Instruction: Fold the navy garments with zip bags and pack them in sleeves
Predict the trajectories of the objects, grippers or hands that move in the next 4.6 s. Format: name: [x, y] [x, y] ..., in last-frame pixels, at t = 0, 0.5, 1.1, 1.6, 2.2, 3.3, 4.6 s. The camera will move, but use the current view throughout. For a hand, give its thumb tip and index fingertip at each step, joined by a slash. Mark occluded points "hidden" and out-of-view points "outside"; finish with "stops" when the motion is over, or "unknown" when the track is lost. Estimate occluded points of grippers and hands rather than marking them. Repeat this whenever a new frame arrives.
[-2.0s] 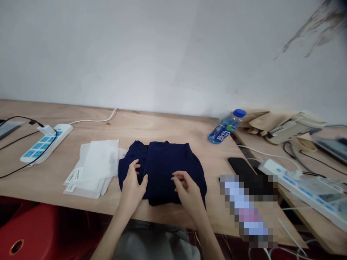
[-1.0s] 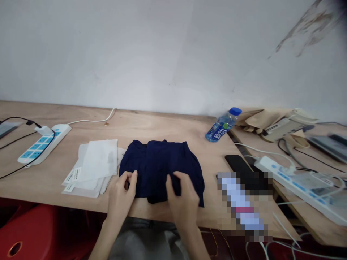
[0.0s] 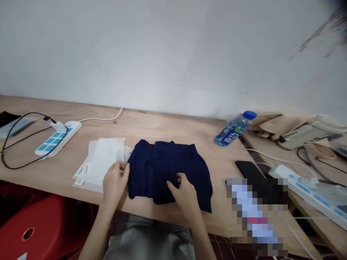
navy garment: [164, 179] [163, 178] [167, 180] [177, 204] [170, 182] [167, 180] [167, 168]
frosted zip bag: [108, 157] [109, 156] [113, 156] [168, 148] [172, 157] [168, 156] [166, 146]
left hand: [129, 165]/[126, 166] [124, 158]/[121, 159] [114, 159]/[115, 156] [151, 160]/[160, 154] [156, 174]/[174, 165] [155, 175]/[177, 166] [159, 165]/[174, 154]
right hand: [171, 180]/[174, 175] [170, 176]/[173, 174] [178, 178]/[171, 173] [203, 198]/[184, 199] [181, 177]/[171, 172] [172, 188]/[170, 175] [176, 165]/[163, 153]

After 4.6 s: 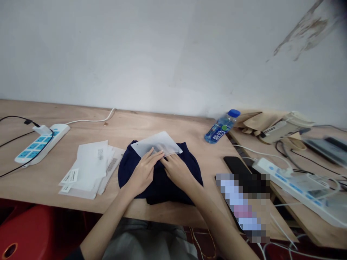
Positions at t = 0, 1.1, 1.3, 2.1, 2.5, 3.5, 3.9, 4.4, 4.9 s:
navy garment: [159, 168] [162, 163] [162, 161] [165, 160] [162, 164] [162, 163] [164, 155] [162, 153] [160, 153]
frosted zip bag: [157, 146] [160, 152] [160, 152] [161, 157] [159, 161] [162, 160] [164, 152] [164, 151] [162, 150]
left hand: [151, 165]/[165, 154] [161, 163]/[170, 153] [160, 163]/[168, 153] [168, 160]/[174, 157] [182, 156]/[184, 159] [185, 151]/[184, 153] [183, 136]/[181, 139] [170, 122]/[169, 126] [160, 123]/[159, 128]
right hand: [168, 164]/[155, 153] [167, 163]/[161, 155] [166, 167]/[162, 158] [183, 170]/[180, 170] [184, 159]/[182, 165] [185, 152]/[184, 157] [184, 140]/[183, 145] [179, 153]/[179, 160] [175, 164]/[173, 157]

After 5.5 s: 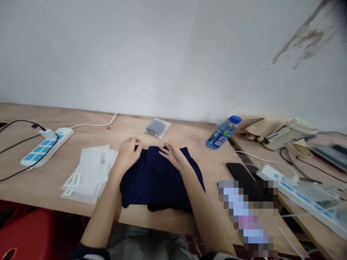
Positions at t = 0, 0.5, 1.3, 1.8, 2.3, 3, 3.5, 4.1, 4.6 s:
left hand: [142, 144]/[141, 143] [142, 160]/[140, 157] [131, 200]/[132, 197] [134, 199]/[136, 191] [121, 198]/[126, 193] [137, 152]/[136, 150] [155, 174]/[152, 158] [192, 197]/[192, 189] [191, 183]/[194, 182]
right hand: [168, 141]/[164, 138] [187, 182]/[182, 178] [199, 197]/[195, 192] [203, 190]/[201, 185] [205, 197]/[203, 194] [194, 159]/[194, 159] [178, 174]/[178, 165] [207, 188]/[203, 186] [207, 184]/[199, 185]

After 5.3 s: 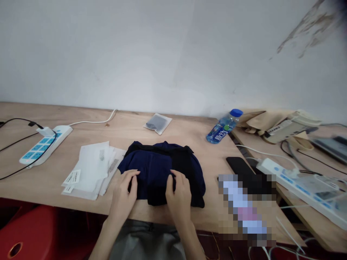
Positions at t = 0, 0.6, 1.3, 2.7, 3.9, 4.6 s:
navy garment: [153, 169] [160, 171] [158, 165] [159, 165] [172, 206] [164, 192]
frosted zip bag with label: [91, 165] [91, 165] [91, 165] [90, 163] [163, 168] [158, 162]
left hand: [136, 178]/[140, 171] [133, 178]/[136, 171] [136, 180]/[141, 174] [98, 169]/[97, 169] [148, 189]/[162, 176] [150, 185]/[164, 175]
right hand: [169, 176]/[169, 170] [184, 170]/[186, 170] [164, 174]/[162, 170] [167, 166]/[169, 163] [180, 194]/[168, 191] [169, 177]/[164, 177]

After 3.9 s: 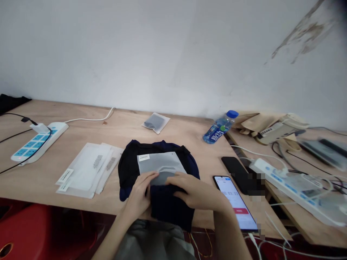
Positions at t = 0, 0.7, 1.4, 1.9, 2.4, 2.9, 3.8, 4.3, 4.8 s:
navy garment: [170, 204] [161, 190] [167, 188] [167, 185] [167, 179] [162, 171] [163, 159] [161, 164] [162, 163]
frosted zip bag with label: [161, 166] [157, 161] [156, 163] [158, 161] [159, 159] [159, 157] [160, 156] [160, 162] [160, 161]
left hand: [146, 187]/[160, 174] [148, 183]/[162, 173] [155, 181]/[163, 176] [165, 173]/[174, 165] [161, 175]/[167, 161] [160, 169]/[166, 158] [161, 170]/[167, 158] [139, 177]/[139, 185] [146, 177]/[146, 184]
right hand: [178, 192]/[166, 189] [167, 176]/[162, 175] [178, 188]/[181, 183] [174, 174]/[177, 175] [175, 197]/[167, 185] [168, 172]/[163, 166] [161, 171]/[156, 165] [156, 184]/[152, 187] [149, 179]/[147, 183]

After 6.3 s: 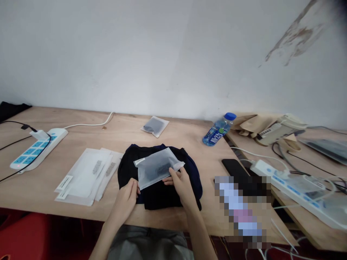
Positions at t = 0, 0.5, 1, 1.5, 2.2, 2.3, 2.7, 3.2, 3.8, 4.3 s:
navy garment: [159, 168] [173, 135] [164, 131] stops
frosted zip bag with label: [158, 167] [172, 134] [163, 130] stops
black garment: [161, 191] [161, 191] [161, 177] [159, 172] [158, 183] [158, 184] [161, 185] [157, 189] [143, 183] [162, 183]
left hand: [136, 181]/[139, 190] [136, 183]/[141, 188] [133, 163]/[135, 162] [130, 141]/[133, 141] [119, 197]/[124, 189] [128, 191]/[133, 181] [164, 195]/[163, 175] [165, 194]/[162, 176] [134, 180]/[134, 172] [130, 179]/[133, 175]
right hand: [169, 166]/[171, 163] [180, 117]/[179, 118] [176, 148]/[174, 149] [182, 142]/[183, 144] [197, 202]/[197, 196] [193, 193]/[190, 187] [182, 172]/[178, 166] [163, 172]/[165, 175] [157, 183]/[162, 190] [178, 177]/[181, 176]

